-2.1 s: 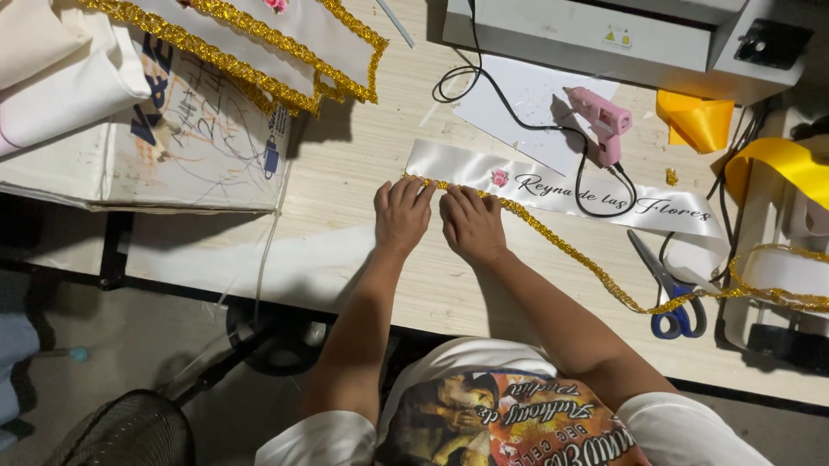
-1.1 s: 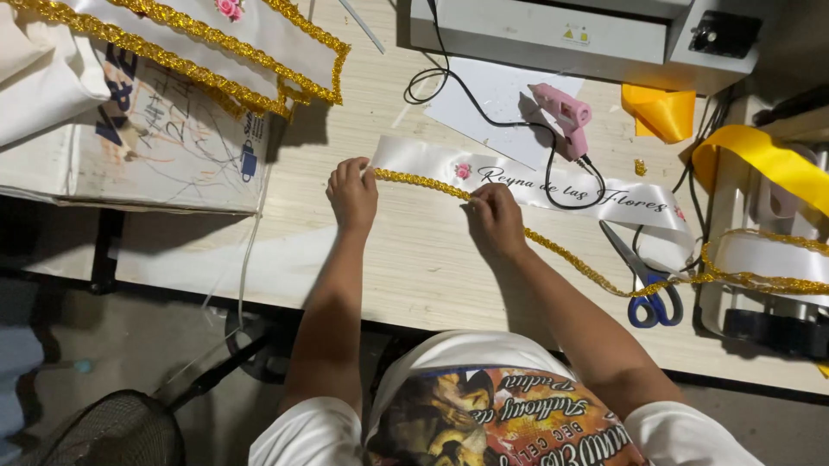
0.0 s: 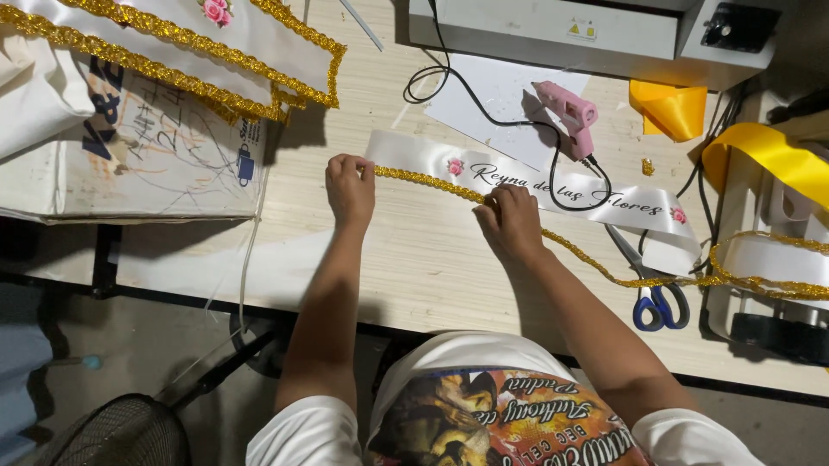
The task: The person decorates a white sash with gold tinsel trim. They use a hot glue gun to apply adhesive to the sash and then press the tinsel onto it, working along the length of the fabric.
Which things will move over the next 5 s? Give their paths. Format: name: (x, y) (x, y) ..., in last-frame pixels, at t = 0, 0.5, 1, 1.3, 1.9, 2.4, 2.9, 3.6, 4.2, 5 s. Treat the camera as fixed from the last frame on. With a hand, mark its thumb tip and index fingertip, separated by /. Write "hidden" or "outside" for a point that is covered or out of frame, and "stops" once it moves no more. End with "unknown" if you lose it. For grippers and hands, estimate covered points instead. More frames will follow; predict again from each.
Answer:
white satin sash with lettering: (541, 189) (541, 191) (541, 191) (542, 189) (542, 189) (541, 190) (532, 212) (524, 205) (527, 211) (527, 211)
gold tinsel trim strand: (552, 236) (540, 236) (623, 283) (623, 282) (620, 280) (537, 231) (556, 251) (524, 265) (524, 283) (603, 268)
left hand: (373, 165)/(365, 165) (370, 159)/(372, 158) (387, 156)/(379, 141) (380, 149)/(379, 147) (374, 152)/(374, 152) (385, 191)/(386, 184) (404, 199)/(404, 188) (383, 187)/(379, 182) (428, 206)/(403, 195) (412, 254)/(419, 230)
right hand: (482, 206)/(494, 193) (421, 185)/(423, 169) (430, 167)/(432, 167) (431, 166)/(435, 167) (433, 170)/(437, 168) (416, 213)/(425, 191) (492, 223)/(491, 212) (440, 238)/(439, 232) (404, 235)/(400, 233) (641, 314)/(643, 304)

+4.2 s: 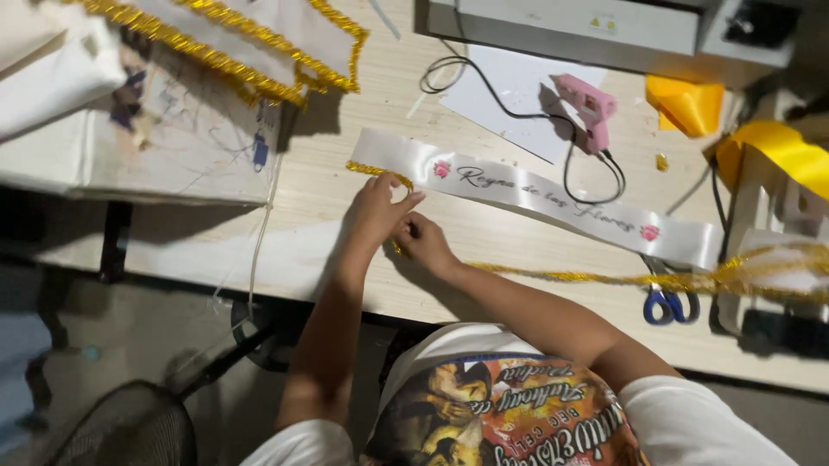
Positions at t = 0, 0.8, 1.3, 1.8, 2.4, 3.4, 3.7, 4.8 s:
gold tinsel trim strand: (518, 272) (596, 256) (598, 264) (507, 317) (427, 291) (449, 238) (450, 238) (435, 230)
pink hot glue gun: (592, 107) (592, 107) (592, 107) (592, 107) (592, 107) (562, 96) (567, 91) (465, 152)
left hand: (420, 196)/(395, 187) (406, 246)/(412, 222) (567, 327)/(612, 291) (478, 311)/(480, 300) (409, 205)/(393, 198) (404, 197)/(395, 180) (417, 207)/(397, 179) (395, 178)/(397, 171)
right hand: (397, 228)/(393, 226) (635, 301)/(637, 291) (551, 313)/(551, 301) (528, 326)/(527, 320) (450, 286)/(448, 279) (553, 116)/(570, 98) (567, 110)/(580, 96) (468, 161)/(470, 158)

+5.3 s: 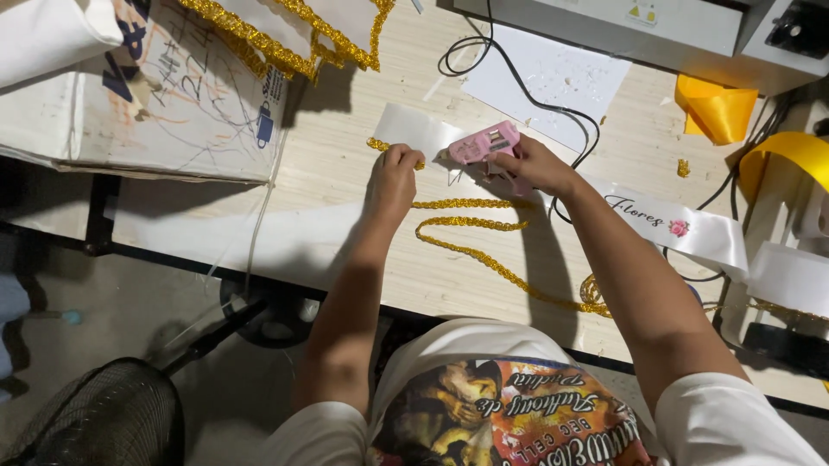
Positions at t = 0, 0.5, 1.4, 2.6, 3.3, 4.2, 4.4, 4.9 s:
pink hot glue gun: (490, 145) (494, 138) (479, 133) (482, 128) (452, 124) (457, 125) (463, 127) (479, 136)
left hand: (412, 165)/(422, 161) (408, 167)/(410, 160) (413, 149)/(415, 147) (403, 144)/(408, 142) stops
right hand: (491, 157)/(491, 149) (496, 150)/(495, 141) (478, 144)/(482, 135) (482, 140)/(487, 133) (454, 137)/(461, 135) (459, 139)/(470, 138) (464, 142)/(473, 144) (483, 151)/(490, 152)

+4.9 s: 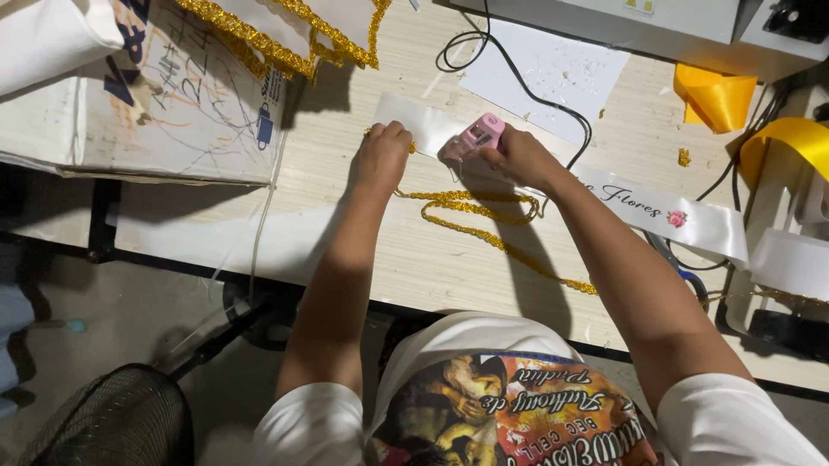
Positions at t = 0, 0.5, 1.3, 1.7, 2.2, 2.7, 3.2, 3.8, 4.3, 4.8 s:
gold tinsel trim strand: (461, 206) (462, 206) (460, 203) (468, 207) (475, 207) (497, 213) (459, 216) (481, 213) (483, 203) (482, 202)
pink hot glue gun: (478, 136) (495, 143) (502, 159) (649, 106) (648, 94) stops
left hand: (401, 147)/(406, 144) (400, 148)/(406, 144) (399, 148)/(405, 142) (404, 146)/(407, 139) (407, 153)/(413, 144) (417, 153)/(413, 146) (417, 147)/(415, 146) (423, 153)/(414, 148) stops
right hand: (482, 151)/(489, 152) (496, 160)/(506, 160) (501, 176)/(521, 168) (633, 122)/(638, 108) (633, 115)/(651, 94) (414, 202)/(416, 189) (462, 203)/(463, 202) (493, 182)/(495, 179) (495, 176)/(498, 175) (493, 174)/(499, 173)

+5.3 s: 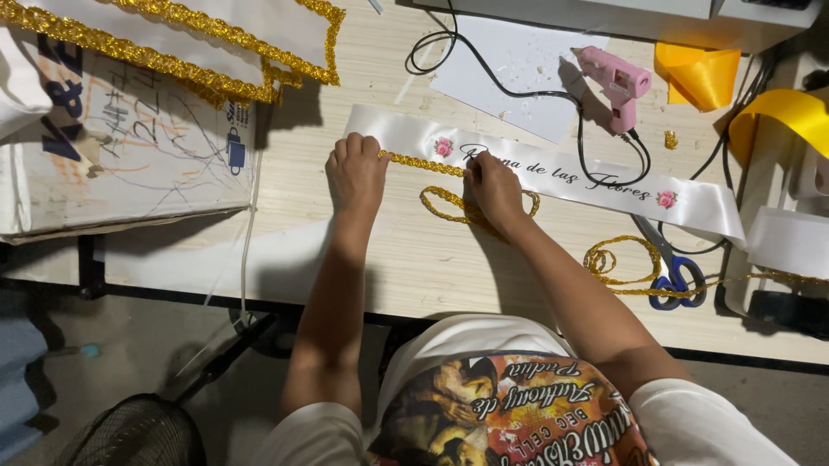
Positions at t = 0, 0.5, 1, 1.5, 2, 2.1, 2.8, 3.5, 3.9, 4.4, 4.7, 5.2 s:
gold tinsel trim strand: (460, 202) (457, 202) (460, 197) (475, 195) (504, 200) (503, 201) (506, 202) (508, 201) (522, 200) (521, 199) (519, 194) (516, 193)
left hand: (389, 159)/(375, 152) (379, 163)/(388, 148) (384, 180)/(411, 157) (381, 179)/(409, 158) (385, 181)/(410, 159) (383, 181)/(408, 159) (380, 178)/(393, 154) (388, 159)/(378, 150) (422, 160)/(385, 148) stops
right hand: (467, 171)/(477, 167) (468, 171)/(473, 166) (478, 168)/(481, 164) (488, 177)/(497, 170) (443, 194)/(437, 171) (446, 193)/(438, 170) (447, 192)/(439, 168) (442, 190)/(430, 165) (472, 177)/(472, 168) (468, 188)/(450, 162) (465, 184)/(453, 161) (453, 184)/(439, 156)

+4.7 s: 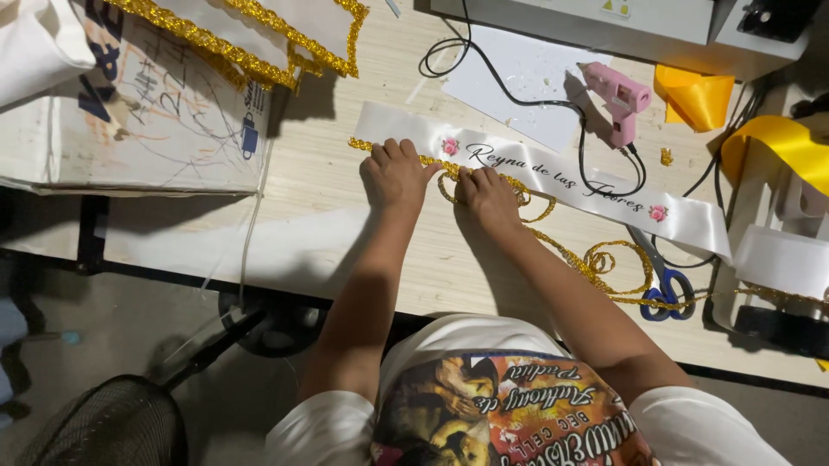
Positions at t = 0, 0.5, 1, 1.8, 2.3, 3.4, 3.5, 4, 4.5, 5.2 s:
white satin sash with lettering: (538, 170) (538, 170) (538, 170) (538, 170) (541, 177) (508, 164) stops
gold tinsel trim strand: (525, 201) (522, 200) (521, 201) (525, 199) (466, 190) (488, 189) (490, 190) (480, 191) stops
left hand: (440, 167)/(401, 153) (437, 162)/(399, 152) (385, 150)/(377, 153) (413, 183)/(407, 159) (391, 157)/(388, 146) (367, 158)/(367, 153) (372, 155)/(365, 142) (321, 151)/(308, 145) (428, 198)/(426, 185) (401, 161)/(387, 152)
right hand: (472, 189)/(462, 166) (460, 188)/(448, 160) (465, 189)/(446, 152) (477, 197)/(459, 168) (488, 196)/(482, 164) (543, 171)/(537, 171) (549, 167)/(540, 169) (513, 169)/(514, 172) (525, 180)/(525, 173) (513, 187)/(517, 174)

